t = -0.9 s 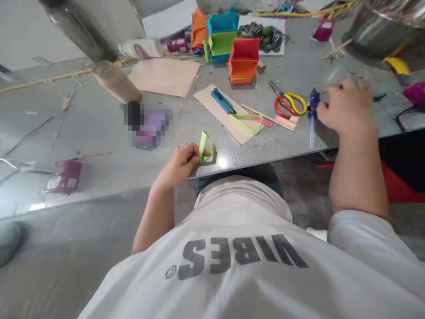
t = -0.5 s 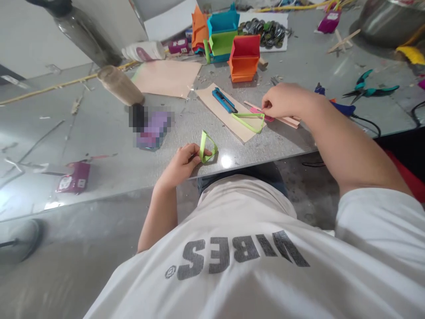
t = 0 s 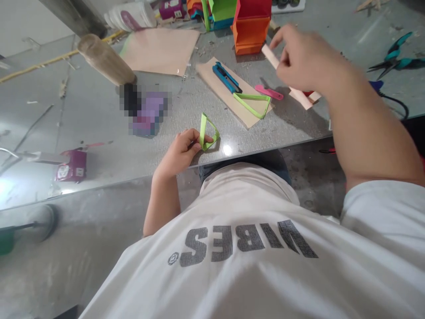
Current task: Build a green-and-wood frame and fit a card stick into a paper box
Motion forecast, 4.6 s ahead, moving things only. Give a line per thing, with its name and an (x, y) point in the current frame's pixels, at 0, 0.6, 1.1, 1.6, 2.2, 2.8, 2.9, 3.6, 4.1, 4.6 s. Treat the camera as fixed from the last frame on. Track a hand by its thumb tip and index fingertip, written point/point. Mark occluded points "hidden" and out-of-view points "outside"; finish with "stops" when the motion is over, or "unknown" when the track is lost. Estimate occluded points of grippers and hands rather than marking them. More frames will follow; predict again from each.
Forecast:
green paper triangle frame: (208, 133) (198, 129) (186, 132) (187, 133) (187, 151) (209, 181) (214, 195) (230, 203) (235, 202) (248, 193)
long flat wood-coloured stick: (287, 76) (239, 160) (219, 155) (233, 163) (231, 167) hidden hidden hidden hidden hidden
left hand: (201, 146)/(201, 146) (202, 139)/(196, 141) (193, 143)/(190, 145) (194, 145)/(189, 148) (200, 149)/(190, 152) (192, 163)/(205, 147) (199, 167)/(205, 157) (211, 178)/(211, 182) (213, 177)/(216, 182) (227, 174)/(221, 161)
right hand: (264, 73)/(264, 58) (221, 156)/(213, 144) (198, 150)/(219, 155) (202, 153)/(214, 155) (200, 152)/(207, 154) (195, 164)/(208, 166) (196, 172)/(209, 174) (214, 184)/(215, 174) (221, 181)/(218, 173) (221, 165)/(223, 172)

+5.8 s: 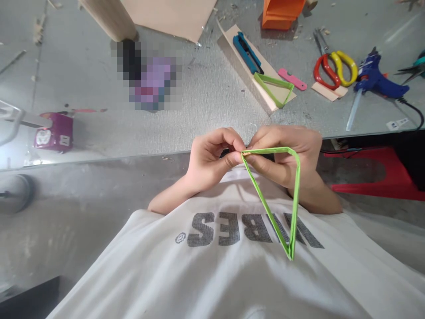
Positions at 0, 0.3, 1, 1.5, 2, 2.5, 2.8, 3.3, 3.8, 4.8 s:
green paper triangle frame: (277, 189) (284, 180) (272, 186) (278, 154) (231, 111) (227, 118) (226, 109) (223, 116) (225, 120) (217, 121)
long flat wood-coloured stick: hidden hidden hidden hidden (272, 137) (249, 135) (236, 134) (281, 131) (278, 129) (271, 132)
left hand: (260, 159)/(239, 158) (254, 161)/(246, 155) (244, 123)/(225, 140) (227, 106)/(217, 128) (215, 113)/(202, 130) (191, 112)/(181, 130) (185, 134)/(189, 137) (158, 139)/(162, 144) (197, 143)/(199, 147) (188, 139)/(189, 142)
right hand: (235, 164)/(248, 164) (240, 155)/(253, 159) (241, 162)/(251, 167) (243, 141)/(253, 142) (237, 129)/(239, 120) (230, 131)/(225, 108) (232, 134)/(232, 133) (230, 133)/(224, 140) (236, 135)/(226, 144) (223, 139)/(219, 144)

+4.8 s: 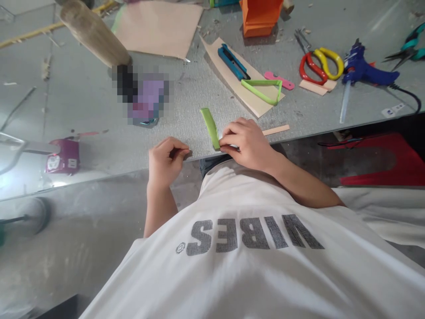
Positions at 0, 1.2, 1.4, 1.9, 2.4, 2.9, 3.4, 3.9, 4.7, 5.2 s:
green paper triangle frame: (211, 128) (212, 129) (211, 130) (213, 128) (212, 128) (211, 129) (211, 129) (211, 129) (200, 123) (200, 123)
green paper triangle frame: (265, 90) (265, 90) (265, 90) (265, 90) (265, 90) (265, 90) (265, 90) (265, 90) (272, 78) (298, 112)
long flat wood-coloured stick: (265, 133) (262, 132) (261, 133) (266, 135) (267, 134) (268, 134) (268, 135) (267, 134) (250, 135) (246, 135)
left hand: (184, 149)/(186, 152) (189, 142)/(186, 155) (202, 145)/(188, 158) (218, 147)/(218, 150) (217, 147)/(215, 152) (218, 148)/(212, 154) (220, 150)/(213, 151) (220, 150)/(213, 151) (214, 145)/(209, 149) (212, 146)/(207, 149)
right hand: (219, 146)/(216, 150) (212, 151)/(220, 153) (212, 151)/(220, 153) (220, 147)/(217, 151) (223, 148)/(220, 152) (223, 148)/(220, 152) (222, 148)/(220, 151) (221, 149)/(221, 153) (269, 104)/(276, 106) (278, 136)/(278, 133)

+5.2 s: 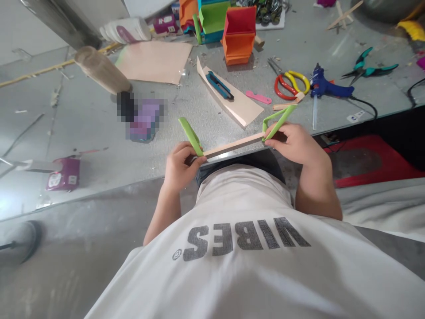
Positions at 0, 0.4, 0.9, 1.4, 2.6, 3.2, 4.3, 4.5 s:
green paper triangle frame: (191, 136) (195, 139) (195, 138) (196, 134) (165, 140) (160, 144) (159, 133) (159, 130)
green paper triangle frame: (276, 122) (268, 119) (267, 117) (267, 116) (228, 139) (225, 140) (224, 140) (222, 140)
long flat wood-coloured stick: (234, 144) (234, 146) (234, 145) (234, 144) (191, 153) (188, 154) (185, 149) (184, 146)
left hand: (203, 156)/(199, 159) (204, 157)/(202, 160) (203, 156)/(204, 156) (203, 153)/(201, 157) (221, 155)/(228, 155) (222, 155)/(223, 157) (222, 158)/(226, 154) (219, 158)/(225, 152)
right hand: (262, 144)/(262, 141) (261, 140)/(263, 144) (260, 139)/(263, 144) (261, 138)/(265, 142) (229, 154)/(226, 158) (229, 153)/(224, 157) (226, 156)/(224, 160) (225, 156)/(222, 159)

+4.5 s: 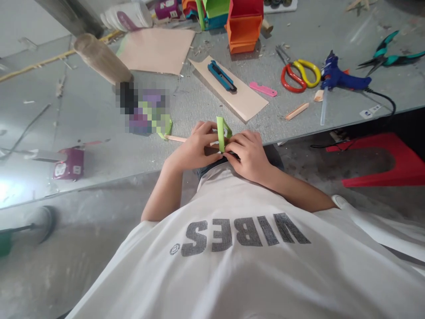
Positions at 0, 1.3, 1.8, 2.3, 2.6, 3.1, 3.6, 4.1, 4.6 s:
blue hot glue gun: (340, 77) (337, 76) (312, 104) (276, 146) (249, 157) (243, 155) (243, 157) (245, 159) (244, 165)
right hand: (225, 151)/(223, 154) (339, 92)/(344, 102) unknown

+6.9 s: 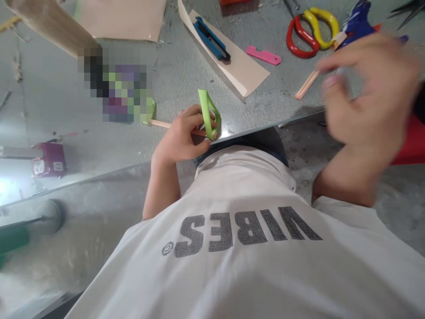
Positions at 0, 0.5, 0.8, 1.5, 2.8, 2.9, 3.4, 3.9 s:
green paper triangle frame: (138, 102) (138, 99) (139, 97) (175, 54) (173, 56) (172, 57) (171, 58) (182, 52)
green paper triangle frame: (209, 115) (209, 116) (214, 122) (207, 122) (204, 121) (203, 121) (204, 124) (205, 128)
long flat wood-coloured stick: (169, 126) (171, 124) (164, 122) (185, 99) (183, 99) (183, 99) (183, 102) (189, 103)
left hand: (206, 139)/(215, 132) (207, 141)/(215, 132) (206, 141)/(205, 132) (203, 139)/(202, 125) (195, 124)/(198, 133) (194, 125)/(199, 132) (196, 135)/(198, 137) (200, 140)/(204, 138)
right hand: (321, 88)/(310, 72) (221, 123)/(209, 96) (216, 123)/(208, 122) (216, 126)/(205, 116) (208, 140)/(209, 141) (208, 140)/(207, 141) (208, 140)/(206, 143) (210, 142)/(212, 138)

